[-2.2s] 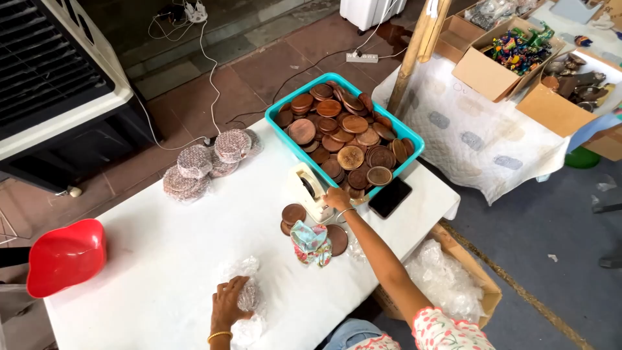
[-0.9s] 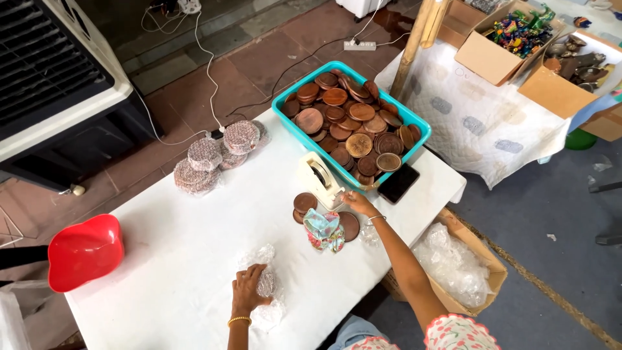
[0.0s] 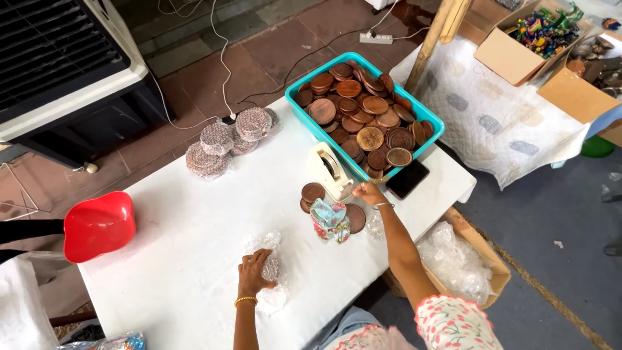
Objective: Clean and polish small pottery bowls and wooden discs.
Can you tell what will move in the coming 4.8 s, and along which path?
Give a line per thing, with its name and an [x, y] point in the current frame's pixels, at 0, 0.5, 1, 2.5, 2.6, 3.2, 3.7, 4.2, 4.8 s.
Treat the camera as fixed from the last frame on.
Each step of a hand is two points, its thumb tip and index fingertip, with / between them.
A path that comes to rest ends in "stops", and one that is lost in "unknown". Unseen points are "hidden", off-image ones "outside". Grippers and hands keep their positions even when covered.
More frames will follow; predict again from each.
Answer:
left hand: [273, 289]/[271, 252] [271, 289]/[268, 253] [271, 290]/[268, 255] [271, 288]/[270, 253] [271, 288]/[270, 253] [272, 289]/[270, 253] [273, 287]/[270, 252] [262, 262]/[237, 250] [273, 271]/[260, 270]
right hand: [352, 193]/[354, 193] [288, 254]/[290, 254] [265, 274]/[271, 270] [269, 272]/[275, 265] [268, 272]/[275, 264] [291, 262]/[295, 246] [282, 272]/[290, 267] [279, 250]/[289, 247] [280, 258]/[282, 251]

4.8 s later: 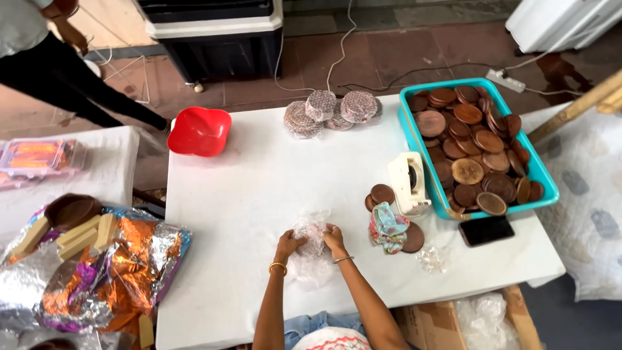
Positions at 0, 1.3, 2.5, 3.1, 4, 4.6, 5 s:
left hand: [307, 237]/[295, 230] [311, 249]/[297, 232] [307, 239]/[300, 226] [302, 236]/[293, 220] [299, 234]/[308, 231] [309, 239]/[298, 225] [314, 242]/[304, 229]
right hand: [317, 230]/[320, 225] [318, 239]/[314, 225] [314, 240]/[315, 228] [315, 241]/[311, 223] [319, 236]/[311, 232] [317, 242]/[317, 243] [317, 245]/[316, 246]

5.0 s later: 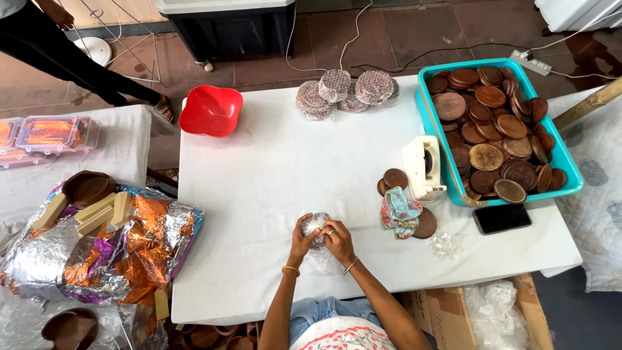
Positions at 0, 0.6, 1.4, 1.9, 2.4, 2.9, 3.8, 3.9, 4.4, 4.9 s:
left hand: [322, 228]/[312, 215] [318, 222]/[304, 214] [301, 230]/[302, 217] [301, 229]/[303, 220] [302, 228]/[301, 221] [309, 226]/[311, 219] [307, 230]/[309, 225] [306, 231]/[309, 225] [311, 235]/[309, 229] [313, 243]/[311, 243]
right hand: [325, 231]/[324, 232] [323, 234]/[317, 224] [313, 225]/[316, 215] [310, 224]/[312, 217] [310, 221]/[315, 224] [316, 217]/[317, 227] [317, 227]/[325, 227] [315, 226]/[321, 220] [377, 209]/[378, 203] [481, 248]/[455, 233]

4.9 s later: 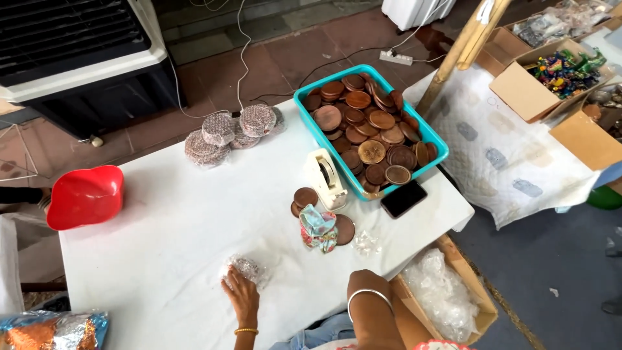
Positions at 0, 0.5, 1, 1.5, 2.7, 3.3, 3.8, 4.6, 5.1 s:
bubble-wrapped stack of wooden discs: [247, 272] [243, 266] [249, 262] [249, 265] [237, 268] [232, 270] [227, 272] [235, 266] [229, 270]
left hand: [242, 285]/[241, 286] [238, 279]/[238, 272] [243, 275]/[240, 262] [241, 277]/[241, 264] [229, 278]/[230, 263] [227, 280]/[226, 266] [224, 281]/[222, 267] [238, 285]/[220, 265] [238, 286]/[220, 264]
right hand: [348, 237]/[327, 231] [410, 220]/[393, 214] [412, 196]/[395, 186] [398, 160]/[382, 149] [338, 197]/[343, 202] [341, 202]/[346, 201] [342, 204]/[346, 204] [231, 256]/[237, 259] [215, 257]/[216, 252]

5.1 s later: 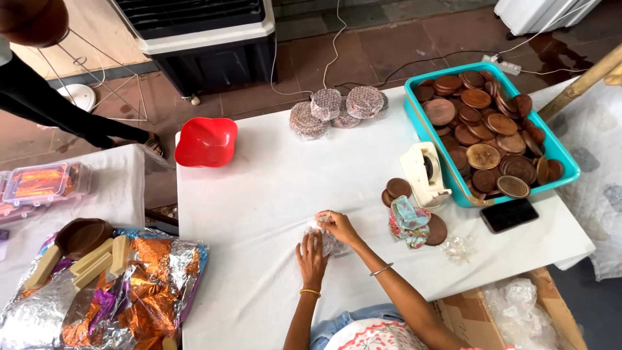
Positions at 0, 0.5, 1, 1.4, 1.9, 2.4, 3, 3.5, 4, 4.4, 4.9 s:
left hand: [327, 256]/[318, 231] [327, 256]/[318, 233] [329, 255]/[317, 231] [320, 253]/[317, 229] [335, 258]/[315, 227] [315, 265]/[301, 234] [308, 255]/[308, 247] [311, 245]/[311, 241] [301, 248]/[299, 238] [302, 250]/[304, 236] [325, 256]/[311, 234]
right hand: [317, 223]/[317, 218] [320, 226]/[324, 222] [321, 228]/[335, 222] [324, 235]/[345, 227] [346, 240]/[352, 233] [343, 249]/[342, 226] [337, 249]/[346, 233] [344, 247]/[350, 229] [333, 253]/[333, 246] [327, 250]/[324, 248] [319, 235]/[323, 234]

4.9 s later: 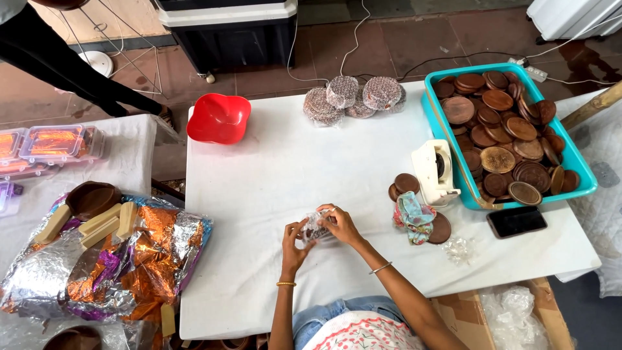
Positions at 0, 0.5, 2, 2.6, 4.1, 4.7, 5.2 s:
left hand: [319, 241]/[308, 218] [307, 235]/[312, 227] [319, 217]/[307, 222] [305, 210]/[305, 206] [303, 209]/[303, 206] [314, 207]/[313, 206] [313, 212]/[312, 210]
right hand: [316, 221]/[320, 220] [316, 218]/[320, 209] [317, 222]/[324, 206] [307, 217]/[309, 206] [365, 216]/[373, 208] [449, 180]/[452, 187] [448, 191]/[450, 193]

